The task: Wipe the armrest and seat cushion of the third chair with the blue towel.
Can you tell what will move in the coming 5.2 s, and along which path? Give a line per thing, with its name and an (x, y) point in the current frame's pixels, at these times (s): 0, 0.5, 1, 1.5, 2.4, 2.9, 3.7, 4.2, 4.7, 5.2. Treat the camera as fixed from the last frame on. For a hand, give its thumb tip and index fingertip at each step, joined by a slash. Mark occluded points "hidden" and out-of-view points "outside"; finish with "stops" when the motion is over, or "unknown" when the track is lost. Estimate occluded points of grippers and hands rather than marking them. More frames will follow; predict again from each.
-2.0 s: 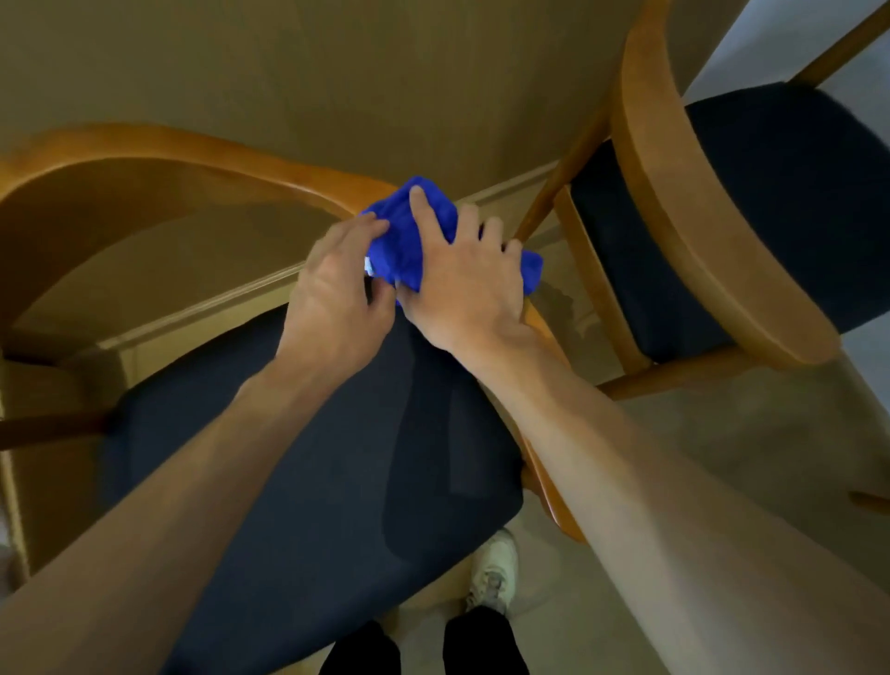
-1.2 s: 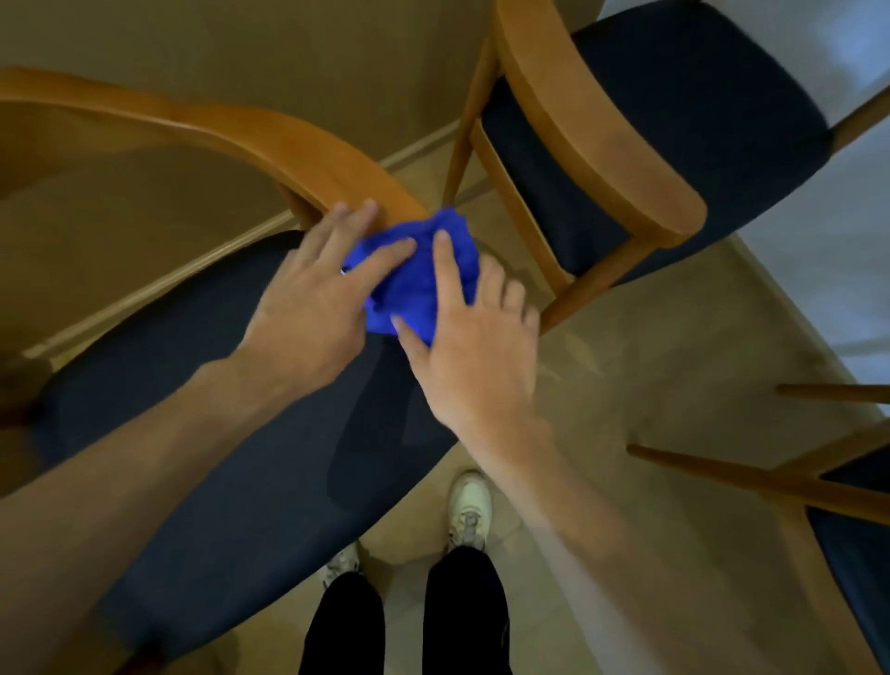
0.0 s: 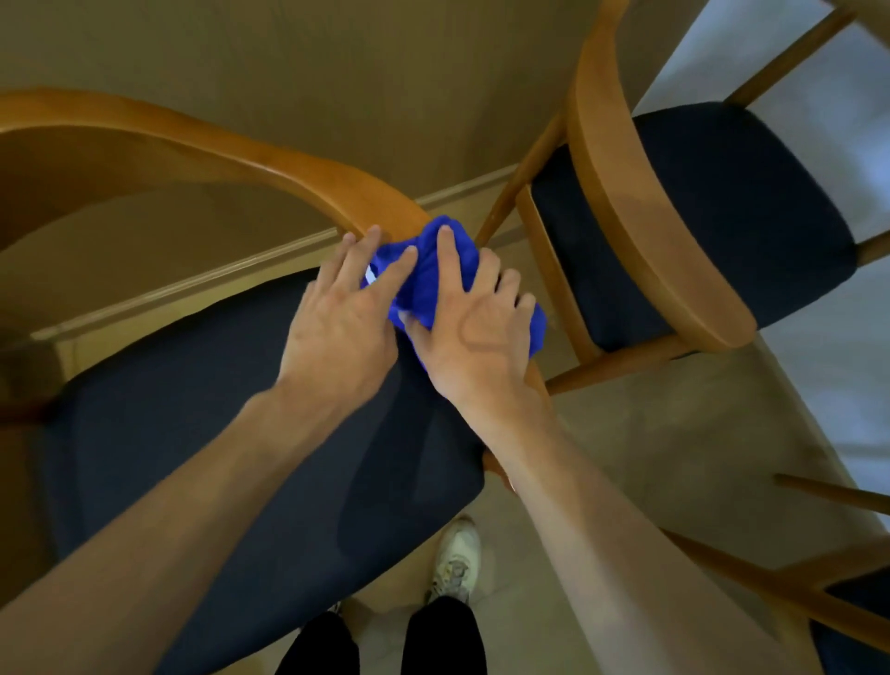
blue towel: (442, 281) (414, 268) (397, 262) (303, 208) outside outside outside outside outside (124, 453)
left hand: (383, 317)/(402, 244) (313, 290)/(322, 218) (298, 273)/(303, 206) (227, 247)/(219, 175) outside outside outside outside outside (158, 548)/(142, 497)
right hand: (407, 312)/(459, 233) (380, 280)/(412, 188) (376, 280)/(401, 194) (301, 213)/(308, 133) outside outside outside outside outside (202, 505)/(204, 457)

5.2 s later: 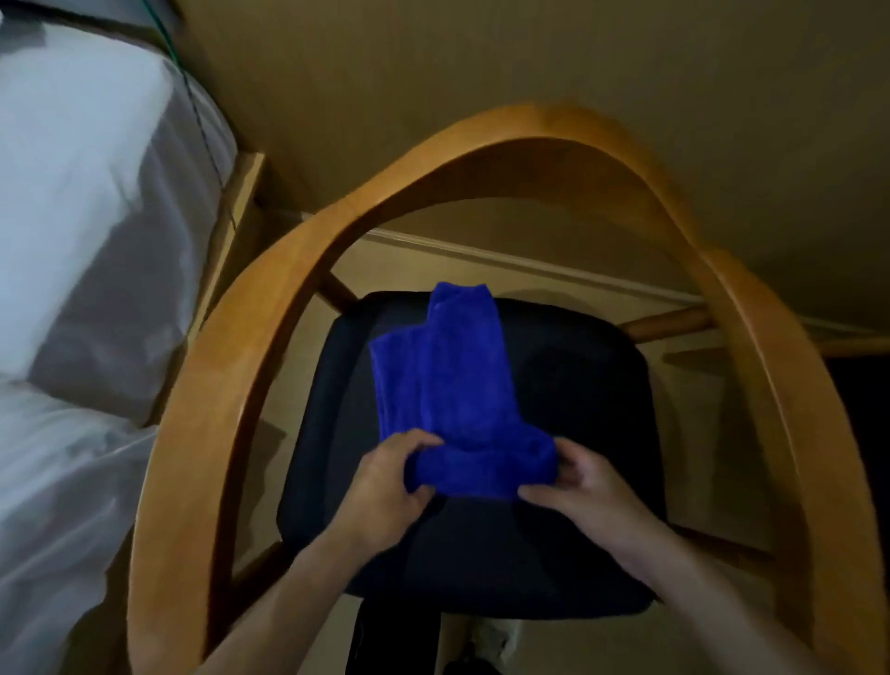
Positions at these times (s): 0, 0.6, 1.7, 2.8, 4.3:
blue towel: (456, 401) (462, 424) (443, 405) (407, 302) (525, 388)
left hand: (435, 490)/(445, 442) (422, 441)/(418, 382) (424, 433)/(426, 402) (390, 320)/(397, 275) (498, 416)/(516, 374)
right hand: (515, 493)/(516, 448) (499, 444)/(508, 400) (470, 426)/(464, 389) (438, 313)/(408, 276) (574, 405)/(541, 362)

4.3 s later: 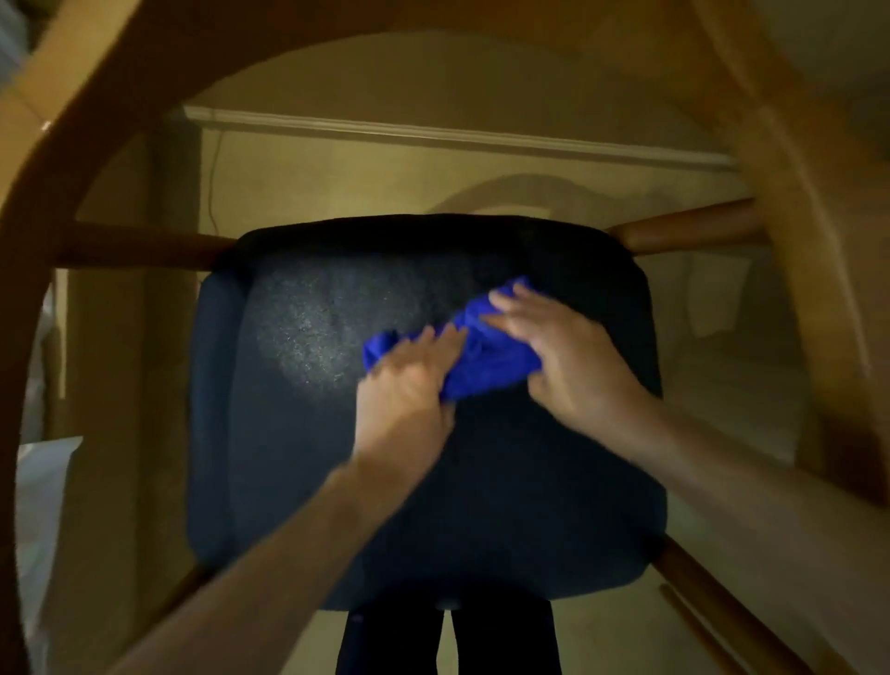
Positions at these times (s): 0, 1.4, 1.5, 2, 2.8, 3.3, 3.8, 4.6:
blue towel: (470, 355) (579, 405) (612, 333) (631, 404) (556, 232) (521, 332) (441, 421) (241, 301)
left hand: (435, 399)/(455, 338) (523, 437)/(578, 397) (564, 340)/(615, 301) (593, 406)/(630, 377) (511, 240)/(529, 196) (482, 336)/(496, 306) (386, 485)/(419, 422) (210, 348)/(209, 289)
right hand: (540, 371)/(490, 315) (614, 433)/(606, 361) (637, 363)/(652, 301) (663, 431)/(663, 399) (606, 277)/(593, 224) (572, 353)/(542, 319) (490, 431)/(447, 389) (308, 293)/(253, 274)

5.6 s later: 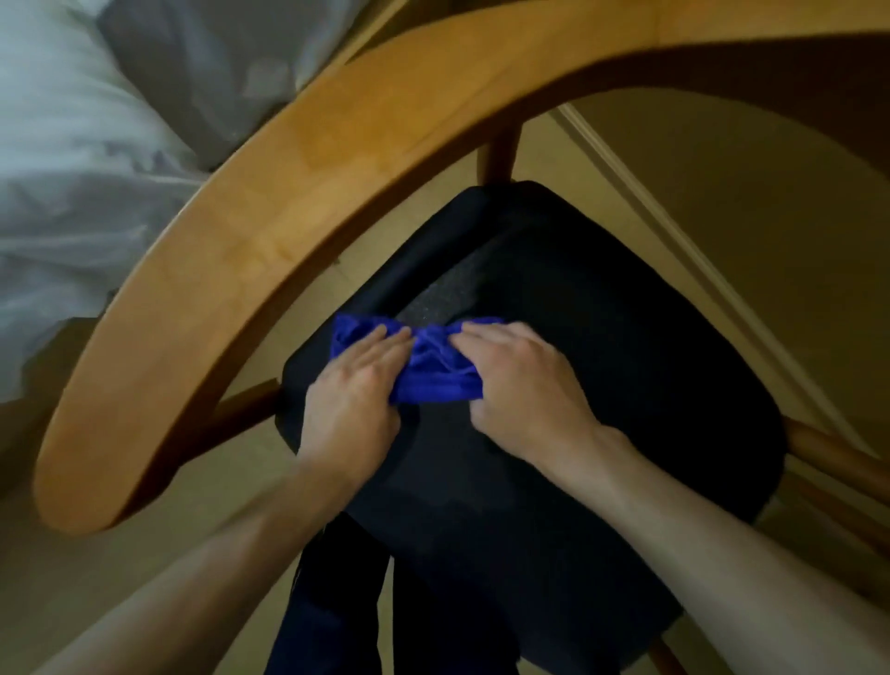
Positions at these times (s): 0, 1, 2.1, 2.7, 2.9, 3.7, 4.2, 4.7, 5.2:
blue towel: (426, 362) (352, 306) (294, 412) (314, 464) (296, 432) (486, 556) (508, 366) (502, 519) (435, 611)
left hand: (388, 395)/(417, 336) (324, 333)/(328, 275) (289, 468)/(277, 420) (300, 518)/(288, 465) (292, 483)/(279, 439) (457, 616)/(462, 552) (461, 368)/(499, 325) (433, 533)/(479, 491) (386, 625)/(436, 594)
right hand: (480, 386)/(451, 342) (406, 307)/(368, 255) (339, 392)/(286, 373) (351, 442)/(299, 422) (313, 419)/(280, 405) (545, 574)/(489, 537) (542, 408)/(533, 330) (549, 573)/(518, 488) (452, 654)/(448, 593)

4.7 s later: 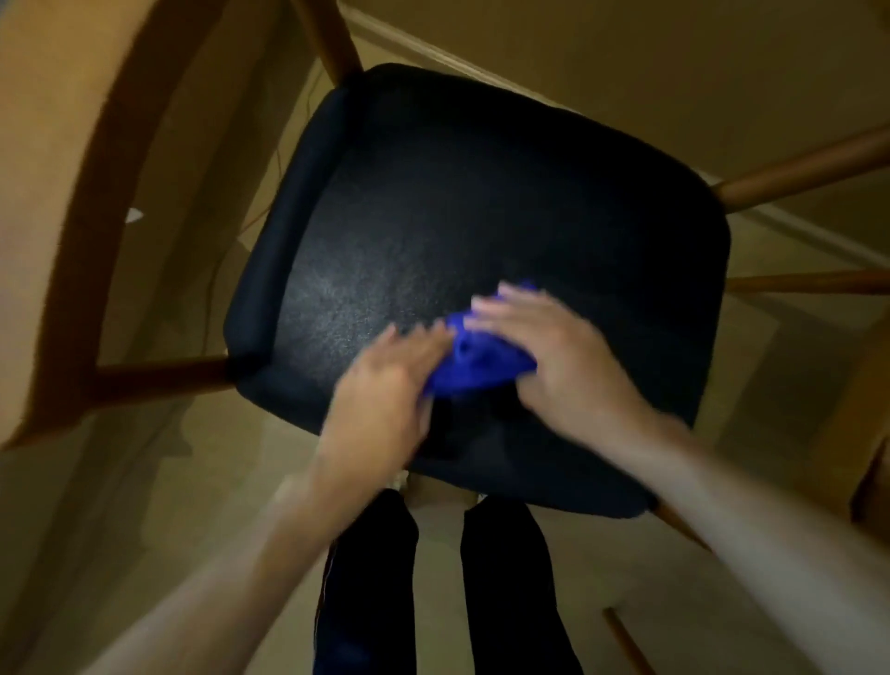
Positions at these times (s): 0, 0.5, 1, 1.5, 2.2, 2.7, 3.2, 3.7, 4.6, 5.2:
blue towel: (473, 355) (455, 484) (580, 287) (657, 293) (734, 311) (615, 477) (548, 432) (423, 450) (311, 430) (256, 338)
left hand: (414, 400)/(442, 342) (407, 507)/(452, 471) (539, 292)/(575, 267) (591, 288)/(647, 258) (689, 293)/(742, 281) (597, 448)/(631, 470) (523, 424)/(574, 430) (382, 446)/(448, 425) (286, 410)/(351, 395) (257, 384)/(232, 320)
right hand: (537, 381)/(475, 320) (488, 515)/(465, 466) (626, 318)/(618, 283) (686, 334)/(704, 276) (753, 342)/(771, 316) (604, 522)/(662, 471) (505, 499)/(568, 455) (427, 515)/(463, 441) (277, 478)/(329, 429) (287, 329)/(225, 311)

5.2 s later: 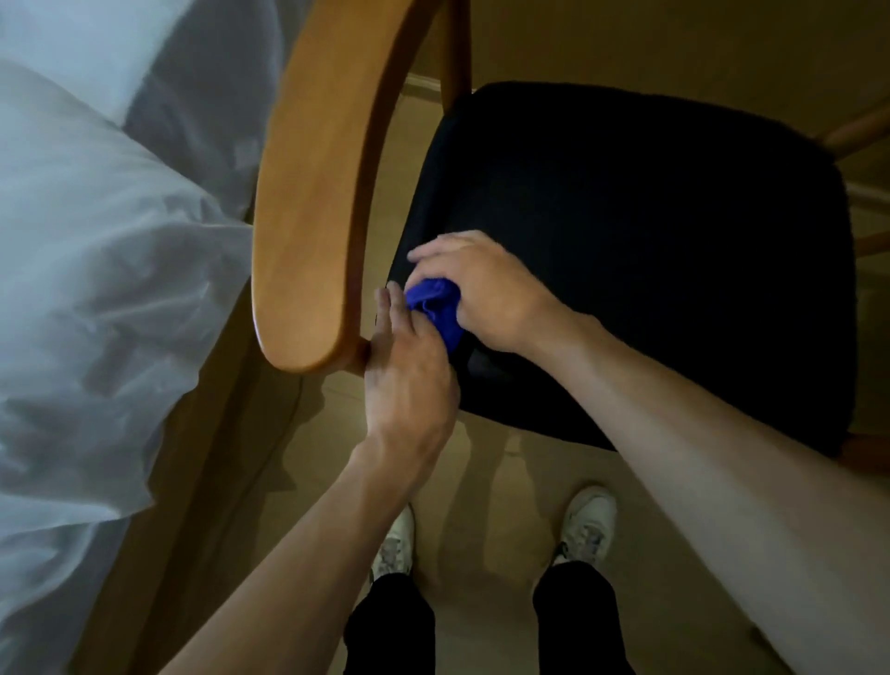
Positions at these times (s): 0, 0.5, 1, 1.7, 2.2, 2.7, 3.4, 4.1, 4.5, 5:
blue towel: (435, 309) (463, 377) (525, 359) (543, 375) (710, 413) outside outside outside outside outside
left hand: (435, 355)/(412, 296) (477, 430)/(450, 392) (539, 431)/(504, 376) (560, 449)/(534, 411) (656, 459)/(666, 437) outside outside outside (693, 162)/(711, 18) (420, 79)/outside
right hand: (464, 296)/(410, 286) (475, 350)/(441, 361) (547, 347)/(514, 362) (571, 370)/(536, 376) (749, 452)/(710, 393) outside outside outside outside outside

